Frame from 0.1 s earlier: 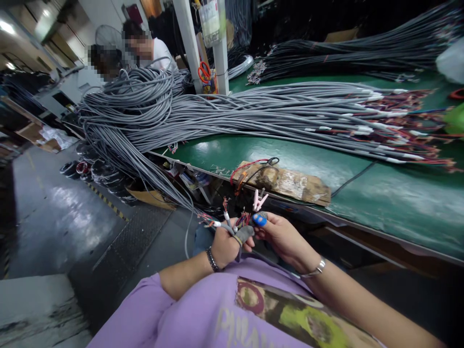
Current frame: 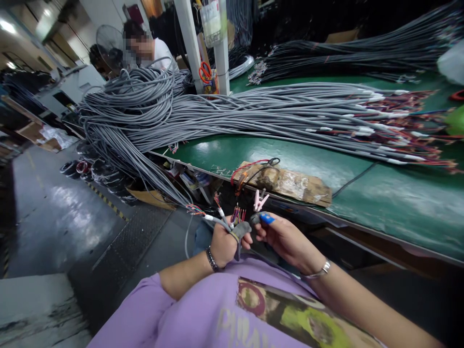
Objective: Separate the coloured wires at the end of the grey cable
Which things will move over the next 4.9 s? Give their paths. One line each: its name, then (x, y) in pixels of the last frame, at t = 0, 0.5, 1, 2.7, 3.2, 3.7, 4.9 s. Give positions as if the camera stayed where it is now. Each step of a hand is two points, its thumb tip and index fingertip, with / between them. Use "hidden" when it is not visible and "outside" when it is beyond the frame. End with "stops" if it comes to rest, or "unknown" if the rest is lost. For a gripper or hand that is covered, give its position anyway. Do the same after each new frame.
bunch of grey cables with coloured wire ends: (230, 228) (230, 228) (232, 229) (234, 221) stops
left hand: (248, 221)/(247, 232) (249, 223)/(248, 232) (255, 227)/(250, 235) (254, 213)/(252, 226) (260, 216)/(256, 229) (257, 216)/(254, 227) (253, 215)/(252, 225)
right hand: (261, 216)/(260, 225) (253, 220)/(256, 227) (251, 219)/(255, 227) unknown

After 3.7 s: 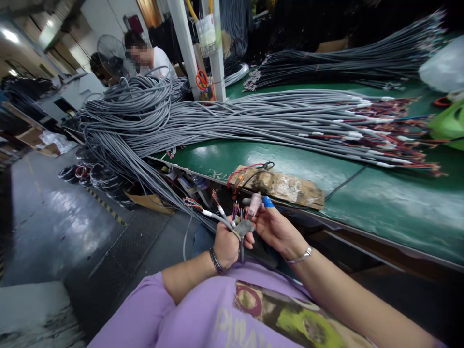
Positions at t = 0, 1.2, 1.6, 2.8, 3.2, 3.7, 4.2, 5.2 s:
left hand: (251, 220)/(250, 231) (248, 218)/(248, 229) (251, 227)/(246, 236) (253, 216)/(252, 228) (252, 220)/(251, 230) (249, 218)/(249, 230) (252, 218)/(251, 230) (259, 236)/(255, 227)
right hand: (262, 197)/(249, 205) (257, 202)/(249, 212) (246, 223)/(246, 226) (262, 196)/(245, 202) (263, 195)/(252, 203) (260, 195)/(250, 202) unknown

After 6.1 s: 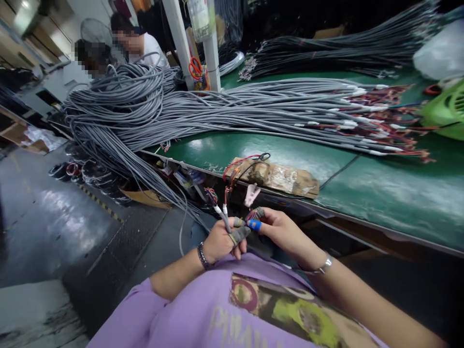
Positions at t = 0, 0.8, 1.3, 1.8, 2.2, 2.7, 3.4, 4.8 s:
left hand: (250, 228)/(244, 238) (247, 223)/(245, 234) (237, 216)/(238, 226) (242, 219)/(241, 228) (242, 219)/(240, 229) (237, 215)/(237, 224) (246, 220)/(243, 231) (254, 230)/(247, 241)
right hand: (246, 222)/(249, 224) (245, 222)/(248, 227) (246, 217)/(251, 225) (250, 208)/(257, 216) (243, 216)/(246, 223) stops

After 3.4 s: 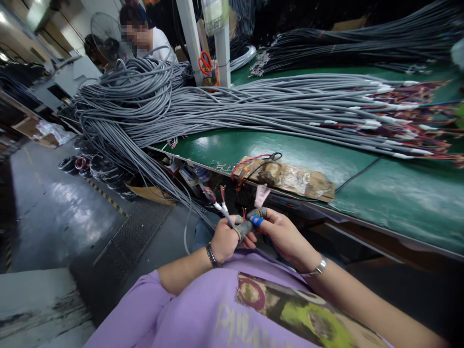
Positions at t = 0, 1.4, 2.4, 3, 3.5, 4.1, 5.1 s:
bunch of grey cables with coloured wire ends: (232, 224) (237, 229) (235, 217) (240, 215) (237, 222) (238, 217) (237, 218)
left hand: (254, 221)/(250, 231) (263, 232)/(254, 242) (258, 217)/(251, 229) (266, 218)/(258, 227) (262, 224)/(254, 234) (263, 215)/(256, 225) (260, 216)/(254, 226)
right hand: (249, 216)/(253, 222) (250, 218)/(252, 223) (265, 186)/(257, 198) (269, 180)/(254, 194) (268, 188)/(256, 197) stops

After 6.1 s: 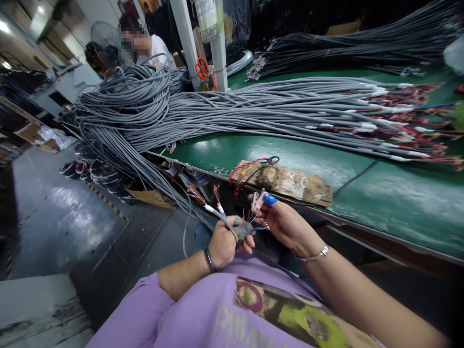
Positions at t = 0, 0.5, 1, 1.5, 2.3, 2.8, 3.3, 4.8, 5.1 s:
bunch of grey cables with coloured wire ends: (231, 227) (234, 224) (232, 221) (233, 222) (233, 221) (233, 221) (231, 228) (230, 229) (240, 232)
left hand: (252, 223)/(249, 235) (257, 222)/(255, 233) (251, 213)/(250, 225) (255, 216)/(253, 227) (253, 213)/(250, 224) (253, 215)/(251, 226) (253, 224)/(249, 235) (251, 224)/(248, 234) (267, 239)/(258, 246)
right hand: (262, 195)/(256, 201) (265, 191)/(255, 200) (267, 191)/(257, 201) (265, 190)/(258, 200) (268, 194)/(257, 205) (267, 190)/(255, 200) (263, 195)/(256, 201) (269, 207)/(253, 216) (253, 231)/(256, 234)

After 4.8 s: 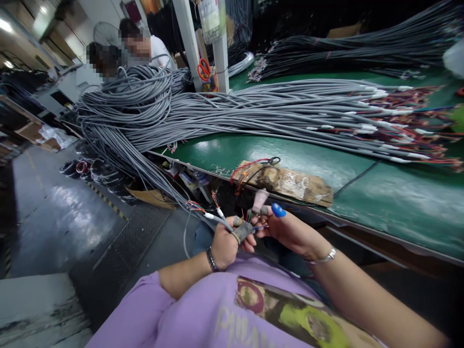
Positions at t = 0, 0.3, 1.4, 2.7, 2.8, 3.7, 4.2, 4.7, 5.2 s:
bunch of grey cables with coloured wire ends: (231, 228) (241, 231) (231, 227) (234, 223) (233, 228) (231, 227) (230, 226) (236, 220) (233, 222)
left hand: (252, 224)/(249, 233) (268, 239)/(259, 245) (252, 222)/(249, 233) (258, 221)/(254, 231) (256, 224)/(253, 234) (253, 224)/(250, 235) (252, 222)/(248, 232) (260, 217)/(256, 228) (256, 219)/(252, 229)
right hand: (270, 206)/(254, 215) (254, 230)/(257, 233) (255, 220)/(259, 226) (271, 191)/(257, 202) (272, 190)/(258, 203) (250, 221)/(252, 226) (266, 200)/(265, 209) (266, 192)/(257, 203) (270, 192)/(253, 207)

